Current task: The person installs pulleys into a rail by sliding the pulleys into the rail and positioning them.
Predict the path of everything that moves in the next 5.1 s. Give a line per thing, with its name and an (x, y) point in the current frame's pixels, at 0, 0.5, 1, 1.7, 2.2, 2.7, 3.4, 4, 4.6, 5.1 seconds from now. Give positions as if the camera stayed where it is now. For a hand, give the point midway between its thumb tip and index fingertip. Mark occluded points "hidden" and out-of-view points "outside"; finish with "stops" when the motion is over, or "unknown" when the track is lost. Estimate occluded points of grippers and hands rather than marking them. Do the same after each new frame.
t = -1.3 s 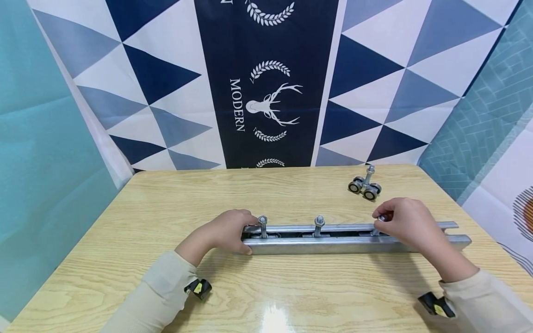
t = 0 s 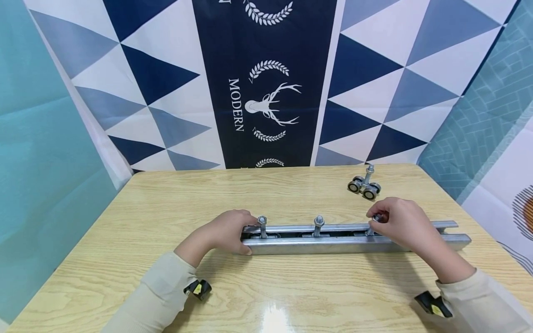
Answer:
metal four-wheel pulley with bolt: (366, 185) (366, 185) (366, 185) (366, 185) (366, 185) (366, 185) (366, 185) (367, 185) (376, 190) (380, 194)
right hand: (378, 221) (378, 221) (378, 221) (385, 207) (389, 194) (389, 183) (381, 169) (376, 172) (388, 179) (391, 182)

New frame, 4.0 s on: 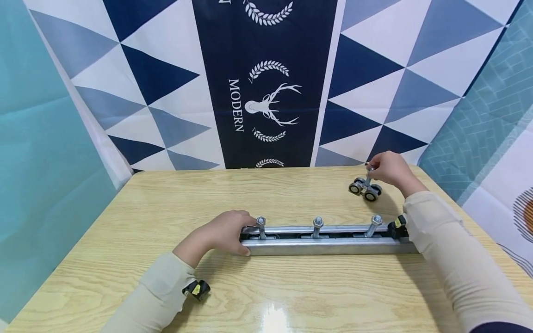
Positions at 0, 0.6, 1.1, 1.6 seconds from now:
metal four-wheel pulley with bolt: (366, 186) (376, 191) (380, 195) (393, 199)
right hand: (376, 173) (388, 180) (392, 184) (404, 186)

